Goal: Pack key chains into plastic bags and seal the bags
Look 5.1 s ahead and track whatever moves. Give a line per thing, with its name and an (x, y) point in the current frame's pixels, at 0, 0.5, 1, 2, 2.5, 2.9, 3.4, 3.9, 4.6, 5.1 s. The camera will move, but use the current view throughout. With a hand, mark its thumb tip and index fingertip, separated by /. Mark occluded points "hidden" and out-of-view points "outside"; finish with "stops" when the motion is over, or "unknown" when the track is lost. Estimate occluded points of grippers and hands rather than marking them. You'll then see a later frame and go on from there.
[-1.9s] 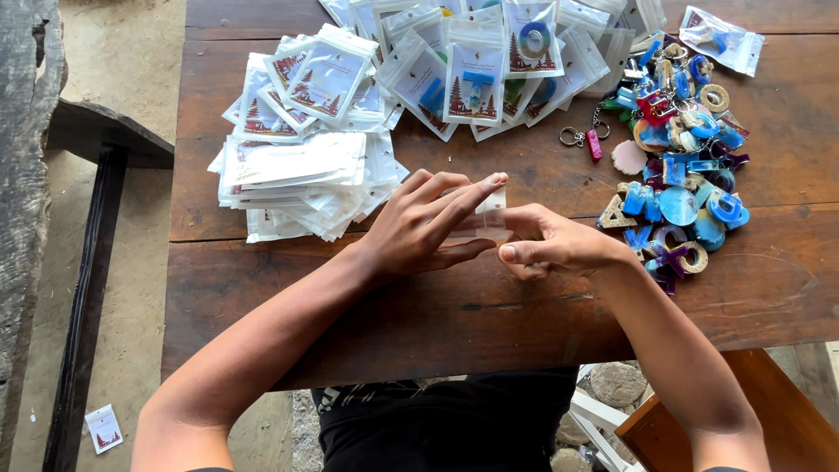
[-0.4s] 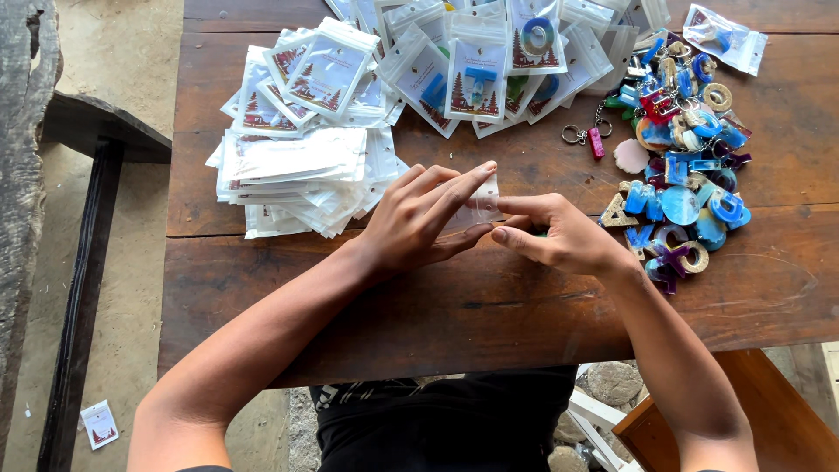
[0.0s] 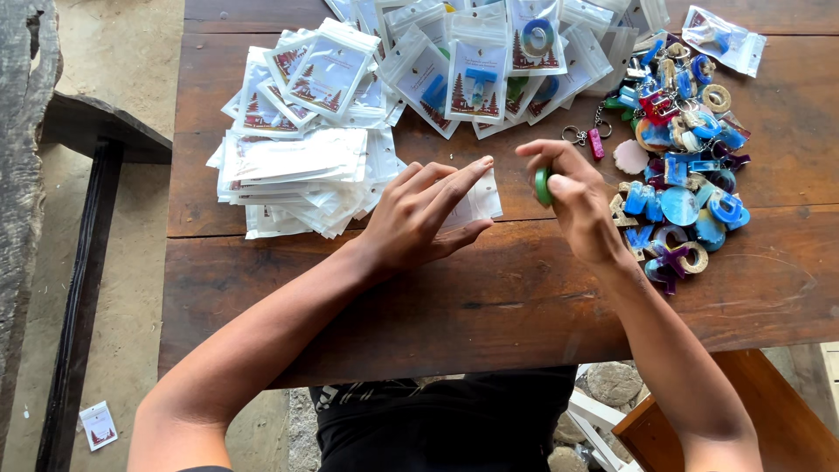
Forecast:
small zip bag with red tree card: (472, 201) (470, 199) (471, 196) (465, 196) (470, 196) (470, 202) (474, 201) (473, 199) (480, 191) (488, 180)
green resin letter C charm: (543, 186) (510, 183) (508, 168) (486, 188) (481, 197) (475, 199) (474, 201) (465, 202) (469, 193) (472, 186)
right hand: (553, 179)/(523, 147) (512, 173)/(506, 160) (519, 169)/(520, 155) (499, 187)/(501, 177) (492, 195)/(494, 185) (489, 200)/(491, 196) (489, 200)/(488, 209) (500, 193)/(485, 195) (494, 191)/(471, 192) (516, 181)/(494, 178)

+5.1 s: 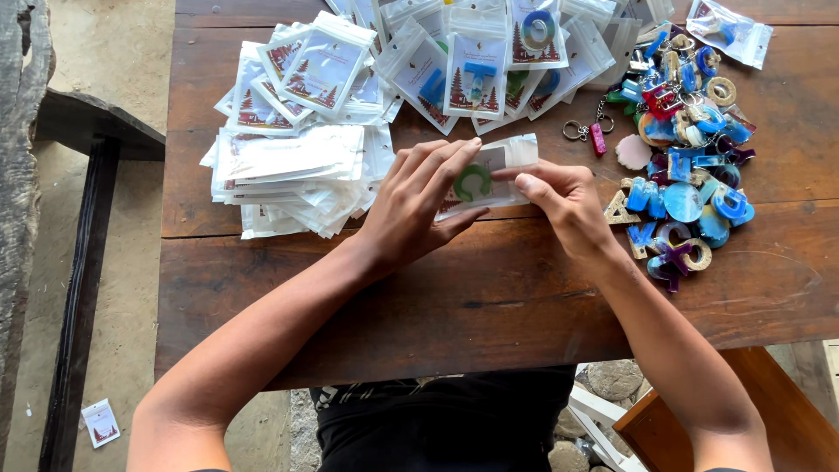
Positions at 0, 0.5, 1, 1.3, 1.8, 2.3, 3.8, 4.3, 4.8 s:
small zip bag with red tree card: (488, 177) (487, 182) (504, 163) (504, 186) (486, 211) (484, 221) (485, 198) (501, 191) (493, 177)
green resin letter C charm: (472, 184) (464, 191) (483, 185) (510, 208) (486, 233) (485, 242) (490, 219) (509, 209) (501, 200)
left hand: (487, 207)/(479, 142) (487, 207)/(481, 146) (492, 204)/(481, 139) (477, 199)/(485, 149) (472, 191)/(470, 126) (470, 193)/(474, 137) (464, 175)/(458, 124) (494, 212)/(485, 216) (485, 201)/(469, 227)
right hand: (516, 177)/(494, 175) (502, 196)/(486, 186) (523, 169)/(557, 137) (516, 165)/(516, 157) (494, 186)/(497, 179) (489, 194)/(489, 189) (507, 178)/(505, 186) (527, 167)/(524, 169) (530, 154)/(523, 179)

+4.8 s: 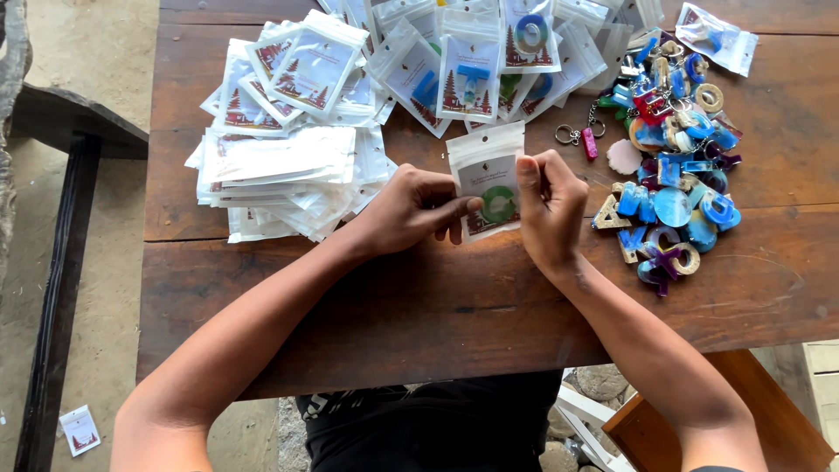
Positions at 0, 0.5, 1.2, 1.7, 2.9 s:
small zip bag with red tree card: (489, 180) (487, 177) (482, 166) (493, 179) (503, 198)
green resin letter C charm: (497, 203) (496, 201) (506, 169) (515, 176) (526, 188)
left hand: (482, 204)/(465, 230) (484, 202)/(469, 234) (493, 189)/(501, 205) (467, 179)/(470, 225) (485, 213)/(470, 226)
right hand: (526, 156)/(518, 182) (522, 157)/(515, 172) (565, 160)/(530, 166) (555, 151)/(533, 161) (546, 148)/(535, 151)

